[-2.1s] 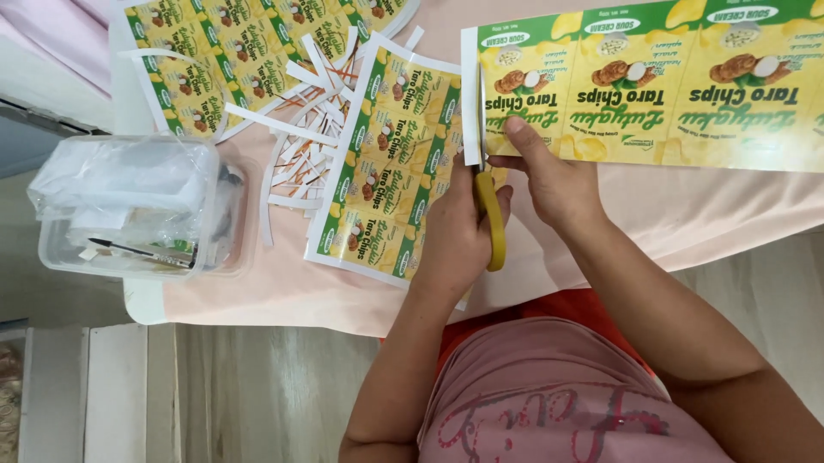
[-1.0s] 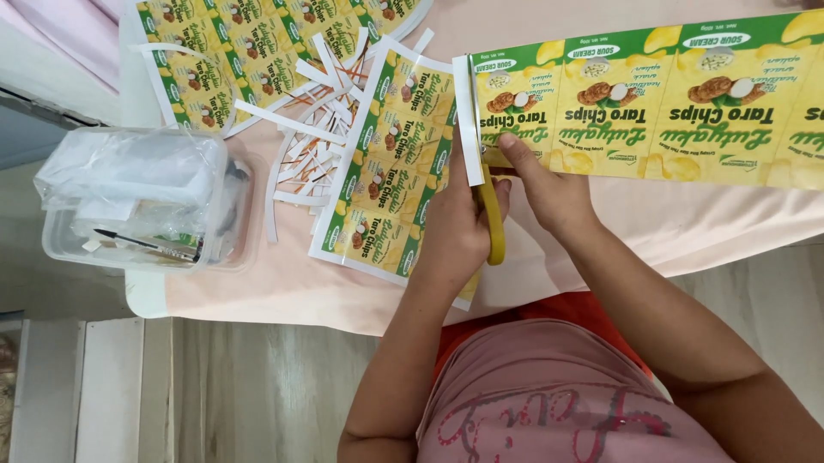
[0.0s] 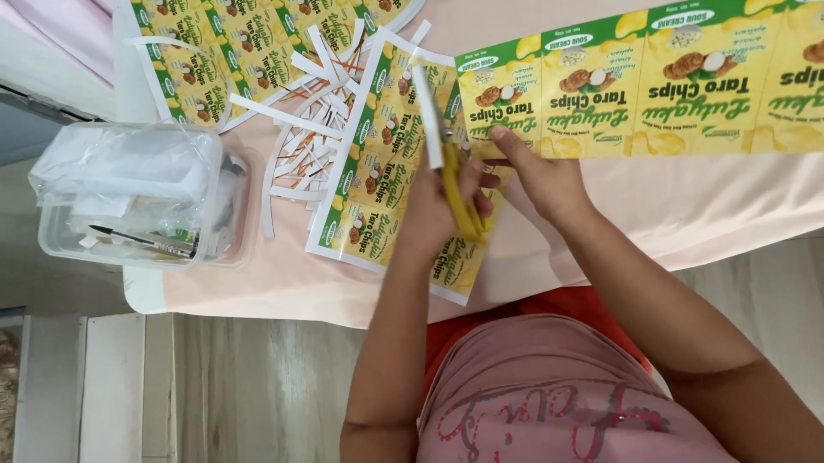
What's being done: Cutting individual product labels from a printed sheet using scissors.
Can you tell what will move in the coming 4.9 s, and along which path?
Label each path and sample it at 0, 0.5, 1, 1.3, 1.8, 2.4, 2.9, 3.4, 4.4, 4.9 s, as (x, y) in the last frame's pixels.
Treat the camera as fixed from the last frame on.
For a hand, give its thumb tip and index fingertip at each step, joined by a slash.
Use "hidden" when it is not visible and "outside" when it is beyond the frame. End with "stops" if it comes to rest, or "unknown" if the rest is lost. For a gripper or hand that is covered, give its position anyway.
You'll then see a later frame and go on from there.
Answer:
yellow-handled scissors: (451, 161) (398, 142) (404, 167) (455, 173) (488, 186) (494, 186) (491, 181) (489, 182) (497, 169) (500, 171)
strip of taro chips labels: (644, 85) (501, 49) (418, 92) (445, 64) (456, 37) (470, 81) (464, 78) (467, 75) (457, 103) (459, 104)
white paper trimming: (427, 116) (398, 121) stops
left hand: (478, 157)/(466, 143) (427, 135)/(407, 110) (427, 132)/(401, 136) (486, 168)/(480, 168) (511, 207)/(469, 143) (513, 205)/(476, 155) (510, 201)/(476, 151) (506, 203)/(478, 155) (517, 193)/(502, 178) (518, 193)/(502, 181)
right hand: (491, 144)/(509, 132) (540, 137)/(528, 122) (517, 125)/(545, 74) (523, 103)/(547, 47) (548, 77)/(589, 18) (519, 110)/(544, 54) (518, 107)/(542, 49) (516, 108)/(540, 50) (513, 130)/(530, 78) (516, 133)/(531, 82)

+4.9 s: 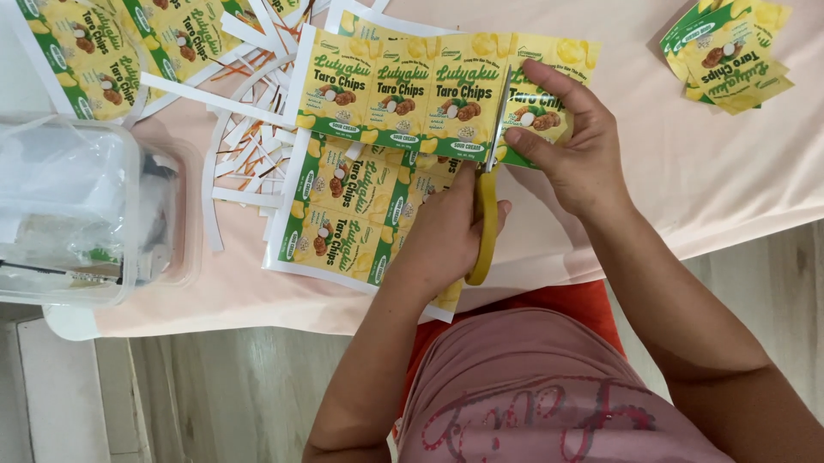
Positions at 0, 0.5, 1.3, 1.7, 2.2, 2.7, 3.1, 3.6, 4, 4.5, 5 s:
yellow-handled scissors: (488, 177) (486, 183) (471, 213) (476, 220) (479, 223) (481, 224) (479, 225) (480, 225) (481, 219) (371, 202) (369, 172)
strip of taro chips labels: (440, 96) (444, 105) (444, 115) (434, 121) (434, 121) (439, 120) (437, 122) (436, 126) (423, 129) (443, 117) (429, 122)
single taro chips label: hidden hidden hidden hidden hidden hidden hidden (551, 207) (551, 207) (573, 210) (700, 33)
left hand: (509, 206)/(490, 188) (506, 212)/(487, 201) (478, 250)/(469, 210) (487, 251)/(475, 227) (489, 255)/(469, 252) (489, 256)/(487, 222) (485, 256)/(478, 233) (481, 257)/(484, 223) (491, 250)/(474, 247) (402, 211)/(393, 183) (415, 182)/(384, 148)
right hand: (508, 134)/(527, 71) (526, 122)/(537, 62) (535, 133)/(498, 106) (530, 158)/(495, 122) (538, 165)/(503, 121) (540, 168)/(505, 123) (537, 170)/(502, 126) (537, 169)/(501, 128) (534, 169)/(499, 130) (537, 168)/(516, 121) (744, 29)/outside

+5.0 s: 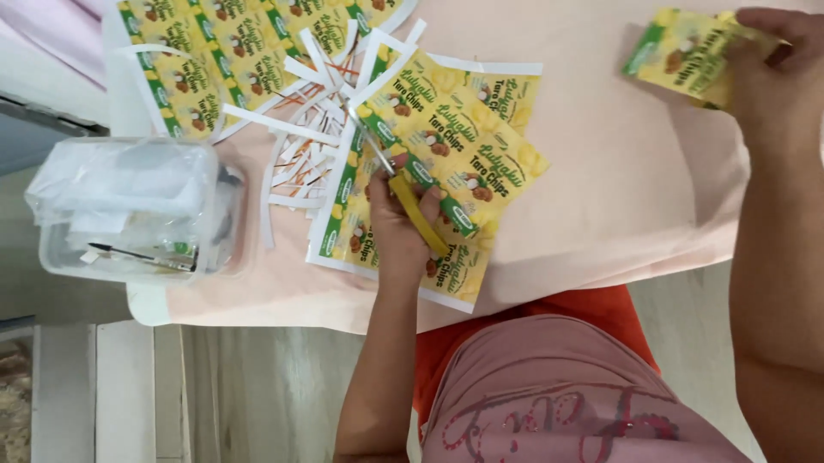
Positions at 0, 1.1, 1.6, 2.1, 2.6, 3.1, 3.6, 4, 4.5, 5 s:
yellow-handled scissors: (397, 183) (483, 171) (486, 181) (486, 181) (487, 181) (489, 182) (481, 174) (478, 173) stops
strip of taro chips labels: (448, 139) (639, 34) (646, 55) (644, 60) (654, 60) (657, 59) (646, 68) (646, 66) (635, 85) (631, 90)
single taro chips label: (689, 54) (679, 85) stops
left hand: (436, 191)/(409, 161) (508, 188)/(486, 139) (511, 200)/(469, 146) (511, 201)/(467, 147) (510, 200)/(471, 146) (514, 203)/(480, 153) (510, 190)/(470, 144) (506, 189)/(471, 145) (507, 183)/(465, 140) (500, 183)/(462, 139)
right hand: (738, 49)/(738, 19) (532, 78)/(558, 47) (520, 88)/(528, 102) (518, 95)/(523, 109) (519, 96)/(528, 92) (519, 96)/(534, 86) (497, 116)/(525, 101) (494, 108)/(521, 92) (490, 142)/(511, 128) (495, 155)/(510, 146)

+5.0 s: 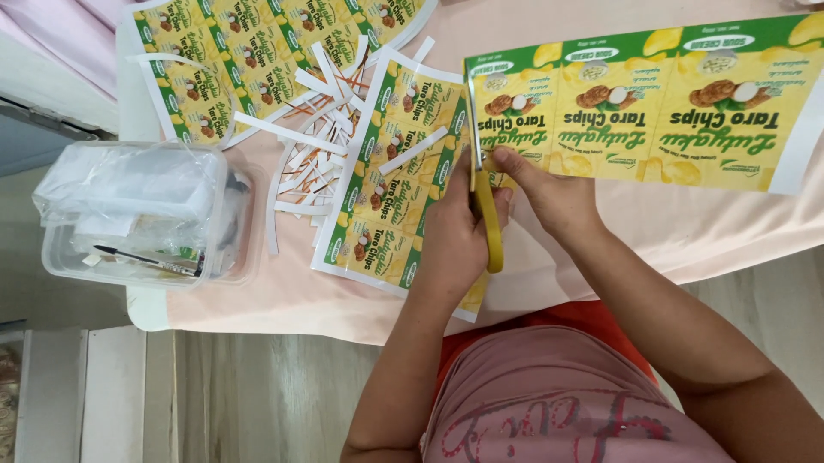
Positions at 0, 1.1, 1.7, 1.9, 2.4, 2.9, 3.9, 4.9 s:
yellow-handled scissors: (480, 180) (405, 162) (397, 176) (422, 166) (487, 193) (489, 191) (488, 194) (468, 218)
strip of taro chips labels: (633, 105) (505, 69) (453, 107) (473, 81) (502, 39) (474, 66) (476, 68) (479, 101)
left hand: (508, 192)/(470, 149) (433, 160)/(416, 140) (434, 151)/(415, 160) (459, 164)/(453, 150) (509, 213)/(470, 151) (502, 212)/(467, 148) (502, 215)/(474, 154) (458, 250)/(459, 191)
right hand: (501, 165)/(515, 157) (545, 146)/(538, 142) (508, 145)/(530, 91) (519, 130)/(537, 73) (536, 90)/(579, 29) (520, 114)/(552, 49) (523, 120)/(552, 54) (576, 125)/(531, 64)

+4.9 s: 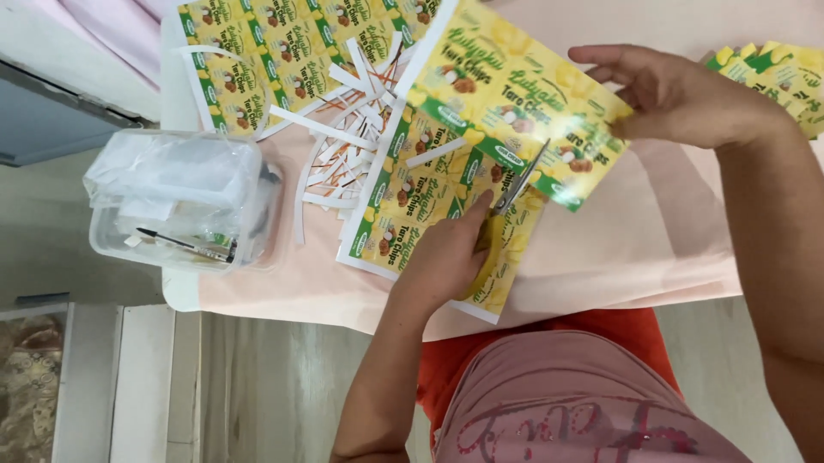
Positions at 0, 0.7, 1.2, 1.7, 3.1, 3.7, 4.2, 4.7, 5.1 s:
yellow-handled scissors: (497, 219) (489, 225) (493, 227) (493, 226) (501, 231) (506, 233) (507, 239) (510, 210) (442, 203)
strip of taro chips labels: (515, 100) (544, 109) (531, 122) (541, 122) (521, 112) (505, 120) (499, 131) (597, 71) (765, 56)
single taro chips label: hidden hidden hidden hidden (602, 208) (596, 214) (598, 229) (587, 193) (510, 179)
left hand: (485, 250)/(489, 191) (469, 256)/(488, 190) (468, 259)/(491, 195) (471, 257)/(494, 193) (473, 259)/(494, 233) (489, 254)/(469, 260) (490, 258)/(467, 267) (555, 231)/(524, 184) (487, 208)/(456, 193)
right hand: (616, 128)/(572, 64) (598, 146)/(578, 96) (590, 175)/(573, 117) (592, 172)/(577, 115) (580, 184)/(565, 129) (575, 190)/(553, 141) (574, 199)/(549, 155) (598, 153)/(623, 96) (709, 124)/(764, 90)

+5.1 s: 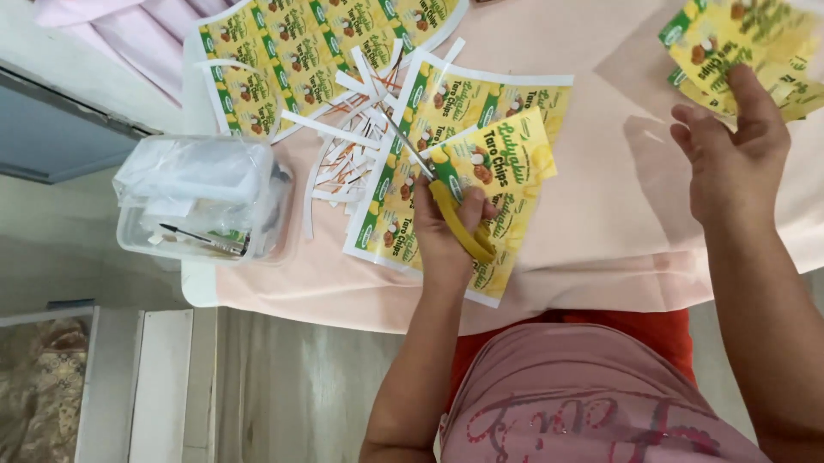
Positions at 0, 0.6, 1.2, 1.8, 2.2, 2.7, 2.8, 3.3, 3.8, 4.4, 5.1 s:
yellow-handled scissors: (438, 188) (495, 183) (515, 145) (517, 134) (520, 115) (561, 119) (567, 118) (633, 72) (503, 123) (477, 166) (528, 206)
strip of taro chips labels: (734, 39) (746, 70) (746, 70) (746, 70) (719, 72) (744, 71) (749, 70) (778, 60) (599, 189) (609, 97) (648, 95)
single taro chips label: (496, 157) (546, 204) (581, 130) (571, 112) (580, 97) (613, 112) (616, 110) (697, 122) (708, 86) hidden hidden
left hand: (480, 191)/(450, 179) (508, 212)/(501, 153) (541, 168)/(511, 127) (547, 157)/(522, 126) (548, 138)/(530, 109) (586, 146)/(562, 112) (587, 142)/(565, 112) (657, 86)/(639, 68) (530, 145)/(511, 103) (512, 177)/(482, 138) (544, 219)/(512, 172)
right hand: (690, 107)/(741, 74) (549, 196)/(544, 144) (583, 140)/(588, 117) (611, 112)/(603, 94) (713, 107)/(696, 18) (723, 51)/(720, 38) unknown

